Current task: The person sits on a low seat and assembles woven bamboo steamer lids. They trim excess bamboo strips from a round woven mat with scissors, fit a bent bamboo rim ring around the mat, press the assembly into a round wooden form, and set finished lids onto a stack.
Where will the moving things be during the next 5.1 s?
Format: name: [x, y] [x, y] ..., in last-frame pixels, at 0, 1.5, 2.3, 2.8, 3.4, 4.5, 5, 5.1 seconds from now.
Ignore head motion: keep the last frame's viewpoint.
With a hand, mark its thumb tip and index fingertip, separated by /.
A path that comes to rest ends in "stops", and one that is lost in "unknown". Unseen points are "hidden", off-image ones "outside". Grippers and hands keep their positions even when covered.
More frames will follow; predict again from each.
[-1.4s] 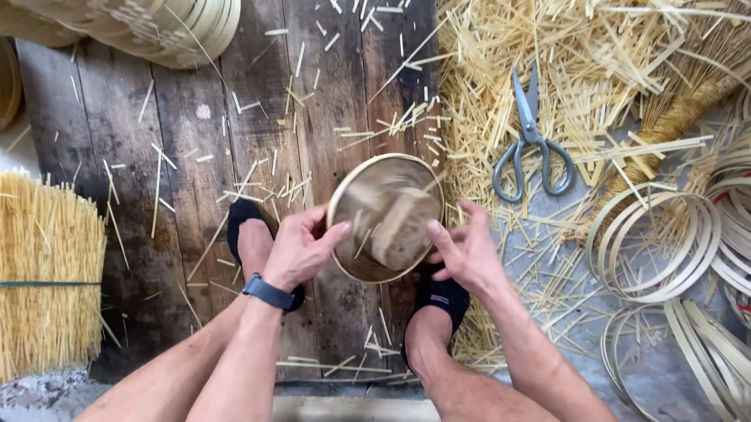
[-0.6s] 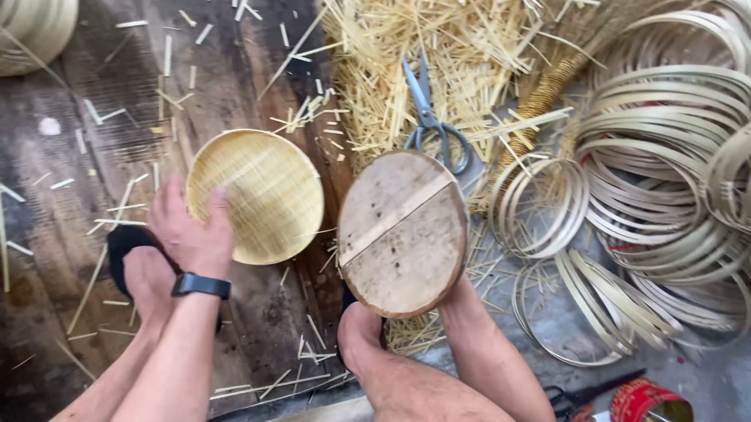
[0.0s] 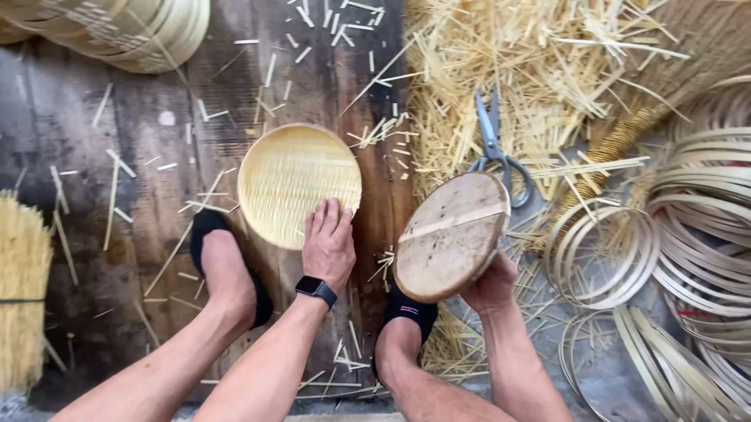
round wooden form with handle: [452, 237] [364, 213] [339, 203] [328, 202] [337, 203] [344, 200] [344, 189] [341, 182]
round woven bamboo lid: [299, 186] outside hidden hidden hidden hidden hidden hidden
left hand: [347, 227]/[344, 208] outside [267, 153]/[291, 140] [267, 170]/[278, 116] [264, 210]/[261, 123] [276, 179]/[278, 148] [253, 189]/[237, 165] [240, 205]/[231, 196]
right hand: [498, 245]/[462, 221] [400, 250]/[395, 260] [376, 252]/[380, 230] [368, 265]/[356, 242] [370, 268]/[350, 262] [387, 229]/[388, 205] [389, 226]/[384, 219] [390, 239]/[384, 234]

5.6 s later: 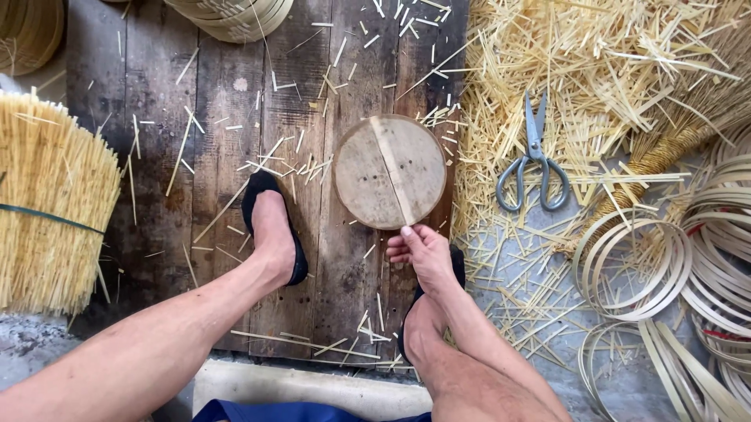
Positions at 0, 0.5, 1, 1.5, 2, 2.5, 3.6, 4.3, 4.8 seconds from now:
woven bamboo mat: hidden [368, 118] [395, 170] [379, 163] [388, 160] stops
bamboo rim ring: hidden hidden hidden [672, 259] [720, 236] [515, 244] [400, 162] [390, 162] [396, 160]
left hand: [274, 202]/[278, 212] [353, 211]/[372, 181] [339, 171]/[324, 162] [338, 171]/[317, 152] [331, 118]/[318, 99] [448, 144]/[446, 189] [323, 117]/[328, 129] [339, 160]/[332, 156] [341, 159]/[336, 157]
right hand: [408, 226]/[400, 231] [506, 198]/[460, 201] [446, 192]/[449, 184] [566, 202]/[586, 199] [678, 284]/[673, 284] [679, 184]/[632, 216] [472, 165]/[478, 154] [448, 162]/[452, 149] [452, 164]/[458, 153]

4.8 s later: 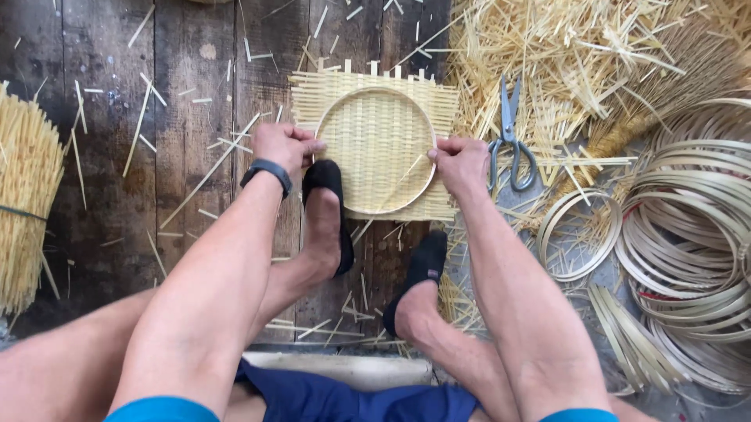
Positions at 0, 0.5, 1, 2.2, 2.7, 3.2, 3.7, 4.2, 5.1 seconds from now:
woven bamboo mat: [374, 144] [375, 149] [383, 125] [385, 161] [384, 170] [376, 165] [383, 144] [367, 156] [384, 173]
bamboo rim ring: [375, 150] [378, 158] [382, 149] [386, 168] [384, 174] [378, 174] [381, 168] [372, 172] [379, 183]
left hand: [319, 147]/[313, 144] [325, 154]/[317, 151] [381, 99]/[383, 97] [386, 110]/[385, 105] [389, 114]/[388, 108] [383, 111]/[382, 105] [377, 105]/[381, 108] [372, 116]/[377, 117] [390, 113]/[373, 134]
right hand: [432, 156]/[436, 145] [433, 159]/[439, 149] [341, 217]/[347, 162] [371, 240]/[375, 239] [376, 233]/[382, 219] [359, 237]/[374, 239] [341, 216]/[344, 177] [380, 149]/[376, 140] [418, 132]/[407, 132]

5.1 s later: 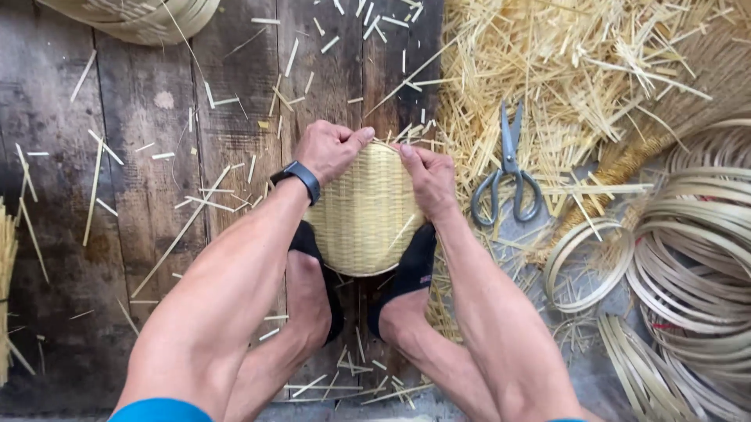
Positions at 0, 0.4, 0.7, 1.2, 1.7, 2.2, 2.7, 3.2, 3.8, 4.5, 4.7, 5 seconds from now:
round wooden form with handle: hidden hidden [364, 176] [370, 185] [368, 189] [361, 199] [378, 200] [387, 202] [385, 214] [383, 216] [379, 216] [382, 208]
woven bamboo mat: [366, 207] [369, 153] [362, 179] [366, 186] [365, 187] [355, 197] [375, 200] [382, 204] [379, 213] [380, 211] [375, 212] [380, 208]
bamboo rim ring: [366, 207] [369, 150] [362, 179] [364, 187] [363, 189] [354, 200] [372, 200] [382, 202] [379, 213] [379, 213] [374, 213] [381, 208]
grey metal scissors: [509, 165] [509, 165] [509, 165] [485, 175] [573, 215] [468, 218] [448, 196] [466, 187] [452, 190] [454, 186] [452, 193] [445, 180]
left hand: [369, 134]/[354, 156] [383, 161]/[370, 132] [346, 228]/[360, 209] [391, 208]/[369, 149] [386, 217]/[386, 166] [371, 233]/[381, 174] [385, 222]/[370, 163] [381, 230]/[396, 171] [372, 230]/[402, 180] [386, 243]/[409, 209] [377, 251]/[409, 219] [408, 227]/[348, 176]
right hand: [401, 151]/[390, 150] [549, 153]/[556, 173] [498, 208]/[504, 201] [473, 213]/[482, 204] [507, 242]/[504, 242] [429, 230]/[434, 237] [455, 210]/[471, 210] [467, 200]/[482, 194] [467, 198]/[476, 193] [451, 198]/[475, 191] [464, 201]/[474, 205] [449, 198]/[469, 186]

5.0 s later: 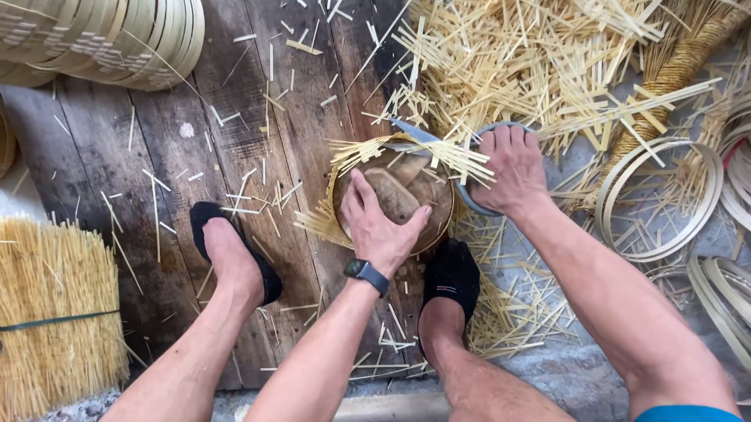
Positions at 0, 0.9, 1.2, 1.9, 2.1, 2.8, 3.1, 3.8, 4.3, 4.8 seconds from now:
round wooden form with handle: [393, 197] [389, 205] [394, 210] [382, 203] [385, 206] [384, 203] [378, 199] [378, 202] [388, 214] [388, 218]
woven bamboo mat: [391, 197] [385, 204] [392, 208] [382, 203] [385, 206] [382, 203] [377, 199] [375, 202] [385, 210] [386, 215]
bamboo rim ring: [392, 197] [385, 204] [392, 208] [382, 203] [385, 206] [382, 203] [377, 199] [375, 202] [385, 210] [386, 215]
grey metal scissors: [452, 155] [456, 162] [446, 161] [459, 157] [446, 156] [502, 149] [523, 249] [513, 114] [475, 149] [475, 149]
pile of bamboo strip offcuts: [522, 64] [522, 64] [522, 64] [522, 64] [522, 64] [522, 64] [522, 64] outside [561, 13] [561, 13]
left hand: [424, 212]/[347, 171] [395, 229]/[385, 164] [387, 236]/[411, 177] [411, 237]/[408, 197] [407, 243]/[411, 208] [410, 245]/[408, 209] [414, 224]/[398, 178] [393, 199]/[370, 156] [427, 155]/[407, 152] [393, 141]/[383, 140]
right hand: [477, 171]/[499, 153] [488, 162]/[501, 162] [473, 170]/[494, 157] [486, 167]/[501, 156] [487, 160]/[499, 152] [505, 188]/[536, 198] [543, 267]/[566, 259] [501, 147]/[520, 145] [444, 194]/[446, 193] [442, 201]/[448, 200]

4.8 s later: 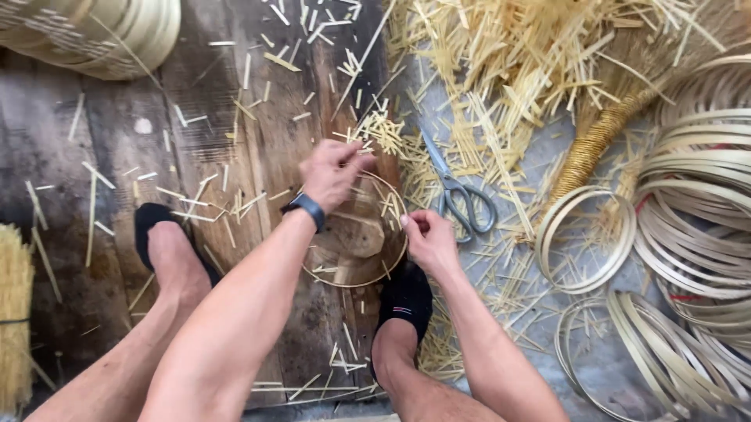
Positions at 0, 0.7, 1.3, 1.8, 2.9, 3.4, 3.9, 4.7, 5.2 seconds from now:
round wooden form with handle: [351, 231] [359, 211] [346, 216] [390, 218] [469, 208] [472, 205] [474, 203] [347, 186] [347, 180]
woven bamboo mat: [350, 229] [359, 211] [346, 216] [338, 204] outside outside outside stops
bamboo rim ring: [350, 229] [359, 211] [346, 216] [341, 203] outside outside outside stops
left hand: [362, 158]/[353, 156] [303, 215]/[304, 216] [304, 229]/[308, 214] [290, 186]/[305, 188] outside outside outside [143, 227]/[175, 233] [149, 226]/[177, 232]
right hand: [404, 219]/[410, 219] [403, 238]/[399, 232] [374, 245]/[421, 188] [403, 224]/[406, 209] [456, 210]/[502, 189] [458, 209]/[507, 187] [469, 204]/[518, 183] [410, 197]/[401, 202] [410, 189]/[399, 199]

